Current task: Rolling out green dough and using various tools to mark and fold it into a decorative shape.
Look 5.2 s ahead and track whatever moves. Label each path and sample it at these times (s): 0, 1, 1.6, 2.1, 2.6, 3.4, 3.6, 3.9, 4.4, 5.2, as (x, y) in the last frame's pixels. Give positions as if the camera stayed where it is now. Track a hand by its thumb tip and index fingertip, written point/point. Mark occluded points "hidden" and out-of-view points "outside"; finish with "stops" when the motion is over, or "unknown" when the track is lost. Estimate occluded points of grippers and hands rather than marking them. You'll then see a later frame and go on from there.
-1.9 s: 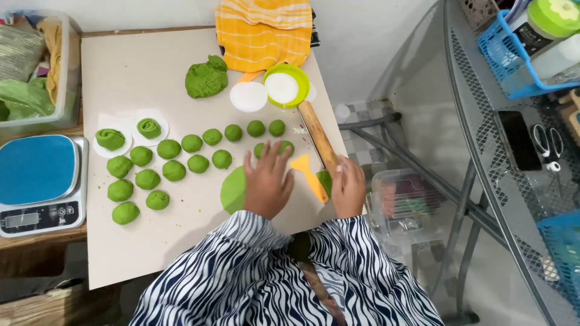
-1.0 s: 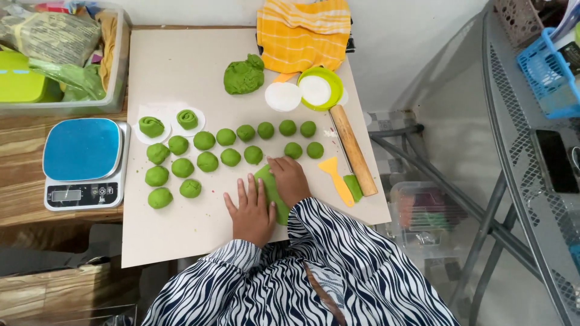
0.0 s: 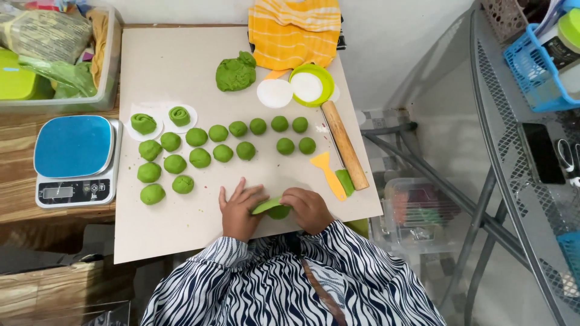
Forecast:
flattened green dough sheet: (272, 207) (268, 186) (268, 183) (266, 180) (268, 180) (276, 185) stops
left hand: (268, 208)/(268, 197) (261, 169)/(261, 169) (246, 167)/(243, 160) (269, 197)/(254, 175) (271, 199)/(264, 174) stops
right hand: (287, 202)/(281, 199) (298, 181)/(297, 174) (296, 180)/(304, 165) (266, 196)/(275, 168) (267, 199)/(272, 169) (321, 189)/(322, 181) (333, 192)/(336, 177) (333, 188)/(335, 171) (333, 185)/(336, 172) (338, 177)/(337, 177)

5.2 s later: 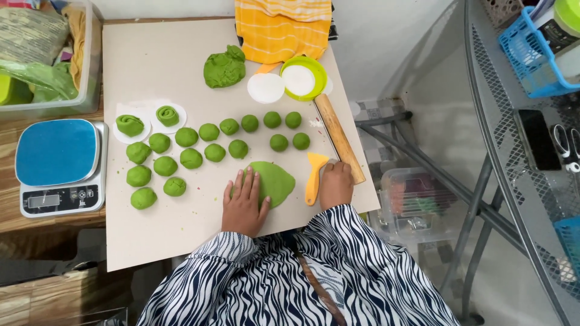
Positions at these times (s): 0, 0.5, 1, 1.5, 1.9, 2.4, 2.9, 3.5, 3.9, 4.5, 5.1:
flattened green dough sheet: (271, 184) (271, 184) (270, 184) (271, 183) (270, 183) (260, 185) stops
left hand: (268, 198)/(258, 174) (269, 198)/(258, 175) (268, 198)/(258, 175) (269, 198)/(258, 175) (268, 198)/(257, 175) (248, 195)/(245, 181) (252, 199)/(252, 185) (260, 206)/(263, 190) (249, 200)/(253, 188) (260, 204)/(265, 193) (261, 204)/(265, 194)
right hand: (333, 173)/(332, 173) (332, 175)/(330, 175) (330, 174)/(328, 177) (332, 182)/(327, 183) (313, 186)/(306, 183) (271, 183)/(259, 183) (273, 185)/(260, 179) (277, 192)/(263, 186) (282, 188)/(266, 181) (280, 189)/(263, 186) (282, 187)/(266, 187)

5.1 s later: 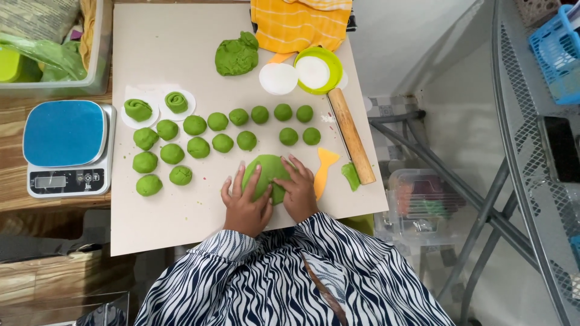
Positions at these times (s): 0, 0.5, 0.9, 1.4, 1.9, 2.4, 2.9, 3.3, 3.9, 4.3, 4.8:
yellow plastic dough scraper: (323, 172) (323, 172) (320, 172) (321, 174) (321, 176) (322, 172) (317, 177) (291, 171) (288, 169) stops
left hand: (268, 199)/(272, 189) (270, 198)/(272, 188) (252, 205)/(255, 192) (276, 199)/(268, 178) (278, 200)/(270, 180) (273, 213)/(277, 195) (267, 208)/(270, 195) stops
right hand: (290, 184)/(274, 182) (290, 185)/(273, 180) (324, 178)/(316, 169) (309, 210)/(315, 184) (308, 207)/(304, 190) (306, 201)/(302, 194) (336, 187)/(337, 179) (297, 167)/(297, 164) (293, 164)/(294, 165) (289, 166)/(290, 166) (288, 166)/(289, 168)

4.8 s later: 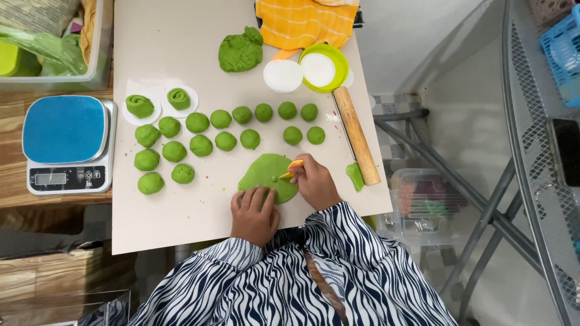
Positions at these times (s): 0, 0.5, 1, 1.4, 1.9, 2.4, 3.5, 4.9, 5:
yellow plastic dough scraper: (291, 169) (292, 171) (319, 166) (326, 165) (282, 154) (278, 155) (277, 155) (231, 186) (222, 191)
left hand: (272, 207)/(274, 191) (271, 208)/(275, 191) (270, 208)/(274, 192) (260, 207)/(262, 198) (260, 203)/(259, 190) (259, 204)/(258, 190) (263, 213)/(265, 198) (266, 213)/(267, 202) (242, 186)/(233, 180)
right hand: (294, 166)/(295, 167) (301, 167)/(298, 172) (324, 158)/(327, 164) (337, 162)/(339, 150) (286, 148)/(288, 137) (281, 150)/(281, 141) (285, 155)/(280, 153) (239, 186)/(232, 185) (238, 188)/(230, 187)

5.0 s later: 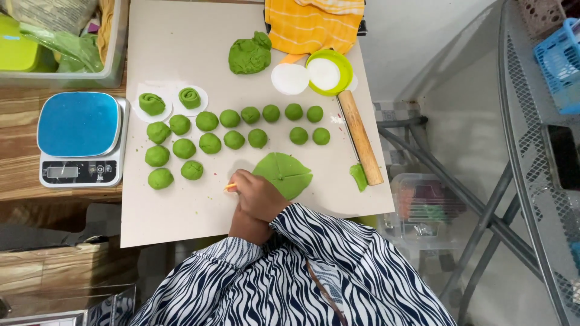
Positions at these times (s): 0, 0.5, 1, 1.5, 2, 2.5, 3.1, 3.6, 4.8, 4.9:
yellow plastic dough scraper: (231, 187) (307, 182) (296, 188) (293, 187) (300, 211) (334, 164) (333, 175) stops
left hand: (250, 183)/(242, 177) (271, 207)/(270, 190) (271, 206)/(270, 190) (273, 205)/(272, 190) (272, 205)/(271, 190) (270, 205)/(270, 188) (271, 205)/(271, 188) (271, 197)/(271, 186) (285, 160)/(286, 155) (281, 162)/(281, 162)
right hand: (247, 183)/(240, 182) (309, 179)/(309, 173) (300, 183)/(296, 179) (295, 184)/(292, 181) (294, 211)/(292, 210) (334, 181)/(326, 177) (296, 165)/(298, 156) (294, 164)/(297, 157) (296, 165)/(293, 163) (297, 166)/(292, 164)

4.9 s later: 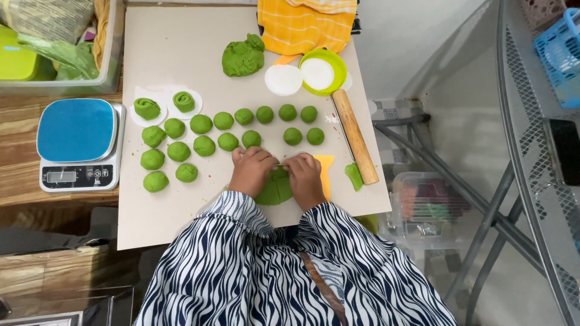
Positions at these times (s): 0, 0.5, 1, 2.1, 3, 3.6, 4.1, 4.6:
left hand: (273, 164)/(274, 163) (266, 171)/(267, 164) (268, 174)/(268, 168) (273, 182)/(270, 173) (274, 182)/(273, 172) (273, 179)/(271, 173) stops
right hand: (289, 167)/(284, 165) (286, 172)/(288, 157) (285, 172)/(283, 166) (287, 171)/(283, 166) (287, 172)/(283, 166) (287, 174)/(285, 171) (288, 182)/(281, 178) (281, 182)/(280, 172)

